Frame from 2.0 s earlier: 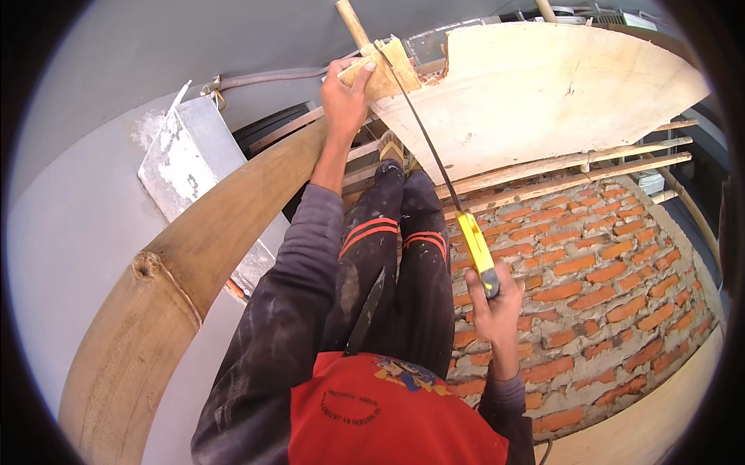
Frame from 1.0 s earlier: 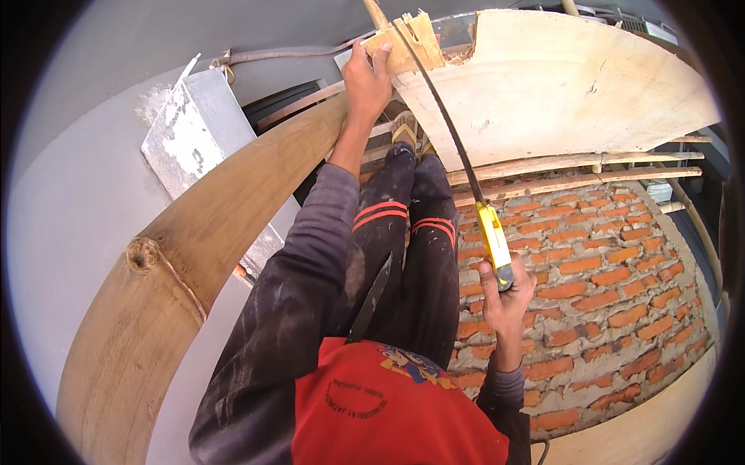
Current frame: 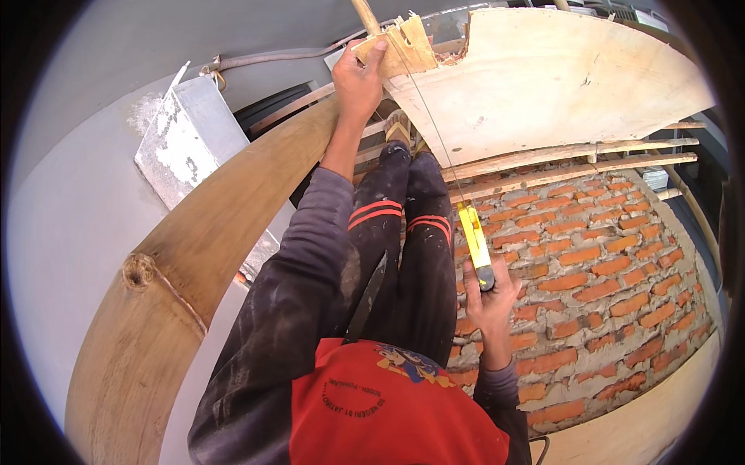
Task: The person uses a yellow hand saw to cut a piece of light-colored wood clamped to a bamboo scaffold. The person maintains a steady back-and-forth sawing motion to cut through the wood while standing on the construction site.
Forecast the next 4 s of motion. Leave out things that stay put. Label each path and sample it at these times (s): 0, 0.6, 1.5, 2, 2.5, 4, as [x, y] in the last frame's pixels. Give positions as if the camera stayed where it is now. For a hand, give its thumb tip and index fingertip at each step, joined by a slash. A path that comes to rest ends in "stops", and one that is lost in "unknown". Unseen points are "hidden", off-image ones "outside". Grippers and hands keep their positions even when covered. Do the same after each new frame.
yellow-handled hand saw: [464, 206] [464, 204] [505, 244] [469, 211] [486, 225] [446, 153]
left hand: [385, 42]/[377, 42] [385, 48]/[376, 52] [396, 53]/[378, 48] [386, 45]/[373, 52] stops
right hand: [464, 265]/[474, 260] [464, 271]/[477, 257] [484, 303]/[495, 301] [468, 269]/[478, 271] [481, 279]/[489, 278] [454, 218]/[467, 211]

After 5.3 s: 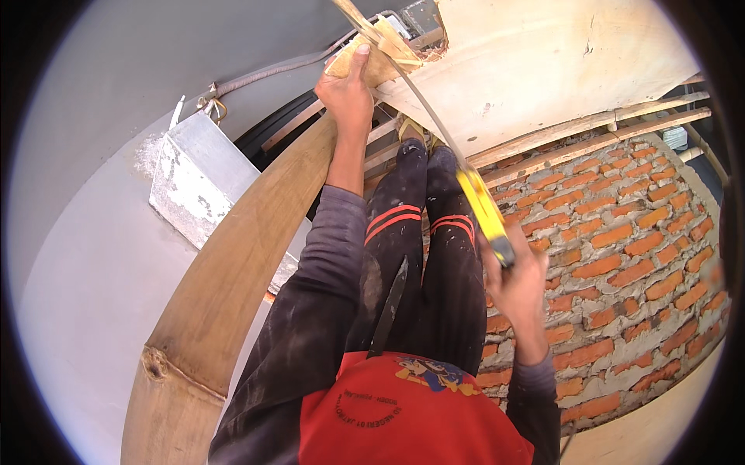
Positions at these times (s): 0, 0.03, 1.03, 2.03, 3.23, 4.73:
yellow-handled hand saw: [468, 177] [476, 184] [508, 183] [454, 223] [450, 171] [449, 157]
notched plywood sheet: [536, 60] [536, 61] [540, 61] [528, 77] [516, 91] [516, 96]
small plywood scrap: [393, 43] [393, 43] [393, 43] [402, 46] [416, 50] [421, 59]
left hand: [366, 46]/[364, 54] [368, 50]/[365, 57] [349, 44]/[339, 41] [383, 51]/[368, 29] [384, 48]/[378, 41] [389, 55]/[385, 48]
right hand: [484, 236]/[495, 241] [483, 236]/[494, 235] [504, 269]/[522, 257] [460, 277]/[453, 278] [448, 235]/[458, 201] [453, 213]/[458, 183]

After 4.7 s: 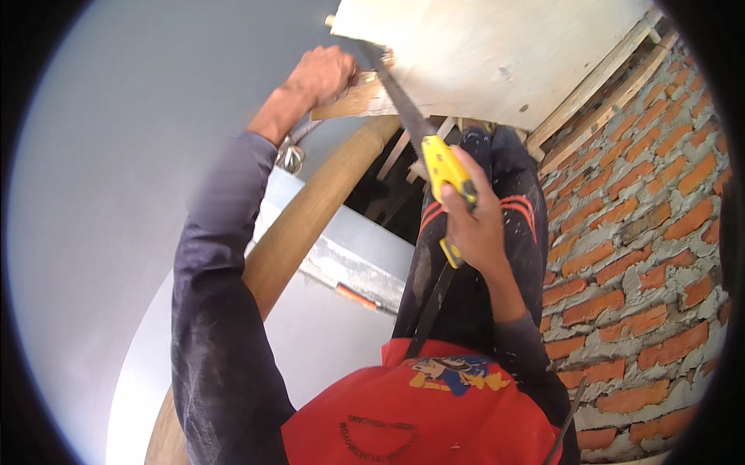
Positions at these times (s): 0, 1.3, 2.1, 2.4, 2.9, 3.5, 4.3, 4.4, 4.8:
yellow-handled hand saw: [431, 145] [446, 177] [444, 181] [440, 183] [443, 188] [434, 178] [412, 154] [427, 171] [428, 181]
left hand: [355, 81]/[353, 75] [305, 74]/[310, 72] [352, 85]/[350, 76] [349, 83]/[348, 75] [352, 84]/[352, 74] [346, 87]/[344, 80] stops
right hand: [450, 198]/[457, 165] [459, 222]/[465, 189] [460, 231]/[470, 191] [455, 233]/[465, 193] [457, 237]/[466, 199] [445, 227]/[455, 188] [428, 208]/[439, 174] [435, 219]/[447, 184] [440, 226]/[451, 191]

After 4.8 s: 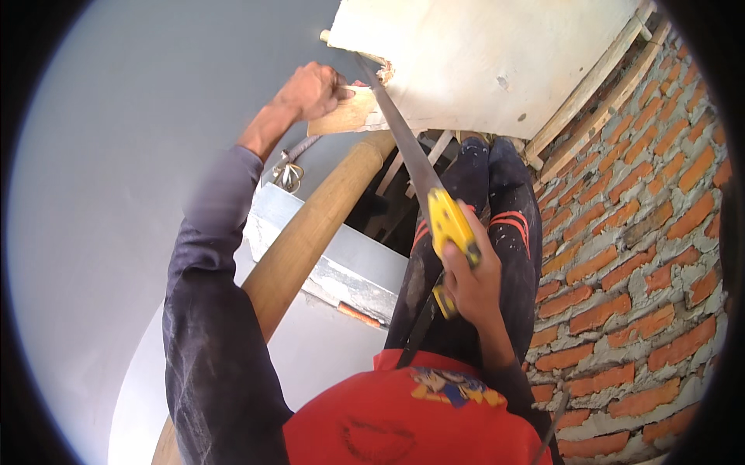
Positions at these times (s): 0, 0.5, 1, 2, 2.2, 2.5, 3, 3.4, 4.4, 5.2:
yellow-handled hand saw: [434, 194] [427, 184] [436, 193] [457, 221] [423, 175] [427, 183] [501, 226] [536, 253] [518, 320] [529, 348]
notched plywood sheet: [489, 53] [482, 53] [480, 58] [479, 58] [480, 61] [482, 54] outside stops
small plywood scrap: [352, 91] [354, 88] [357, 95] [367, 88] [356, 80] [369, 87] [310, 53] [348, 47] [343, 266] [324, 316]
left hand: [345, 93]/[339, 89] [340, 86]/[334, 84] [338, 86]/[336, 86] [342, 88]/[343, 88] [345, 84]/[341, 84] [339, 89]/[334, 90] [302, 64]/[292, 67] [358, 58]/[350, 65] [345, 277]/[351, 280] unknown
right hand: [448, 241]/[457, 205] [448, 239]/[456, 202] [452, 233]/[460, 199] [471, 259]/[478, 226] [438, 223]/[445, 189] [447, 235]/[454, 198] [514, 281]/[526, 238] [543, 315]/[562, 271] [540, 377]/[562, 311] [545, 393]/[568, 349]

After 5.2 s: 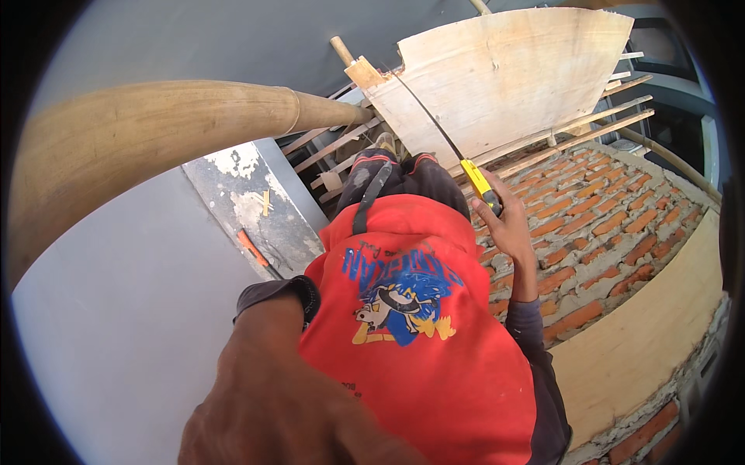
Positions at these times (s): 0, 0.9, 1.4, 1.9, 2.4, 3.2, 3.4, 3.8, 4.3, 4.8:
yellow-handled hand saw: [467, 164] [463, 151] [464, 152] [462, 155] [430, 123] [410, 131] [401, 128] [402, 131] [400, 125] [392, 120]
notched plywood sheet: [495, 79] [495, 79] [495, 79] [495, 79] [490, 71] [478, 77] stops
right hand: [475, 200]/[484, 168] [470, 190]/[480, 158] [470, 191]/[481, 159] [469, 194]/[479, 162] [437, 161]/[444, 132] [416, 163]/[423, 136] [410, 159]/[415, 132] [410, 165]/[415, 135] [408, 161]/[413, 131] [403, 160]/[407, 126]

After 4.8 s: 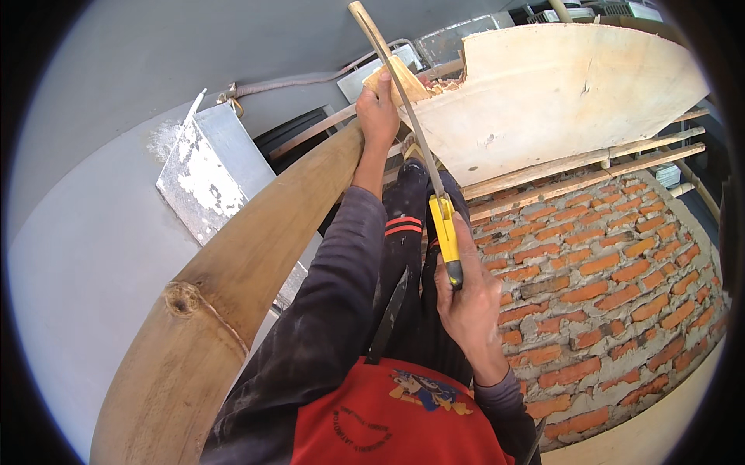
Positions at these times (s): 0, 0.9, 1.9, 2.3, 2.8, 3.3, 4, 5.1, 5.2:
yellow-handled hand saw: [440, 198] [449, 182] [450, 161] [454, 166] [454, 156] [445, 143] [477, 206] [467, 208] [467, 206]
notched plywood sheet: [553, 98] [549, 97] [549, 98] [551, 99] [546, 98] [545, 95] [538, 105] [547, 95] [548, 93]
left hand: [384, 74]/[388, 83] [381, 74]/[383, 78] [381, 78]/[383, 81] [394, 91]/[386, 86] [397, 99]/[393, 94] [401, 99]/[395, 93] [397, 93]/[391, 95] [401, 102]/[395, 108] [401, 101]/[396, 110]
right hand: [447, 272]/[464, 220] [459, 248]/[474, 192] [463, 216]/[473, 164] [466, 222]/[476, 172] [466, 209]/[473, 160] [455, 198]/[461, 149] [478, 258]/[491, 203] [469, 262]/[486, 210] [470, 264]/[485, 211]

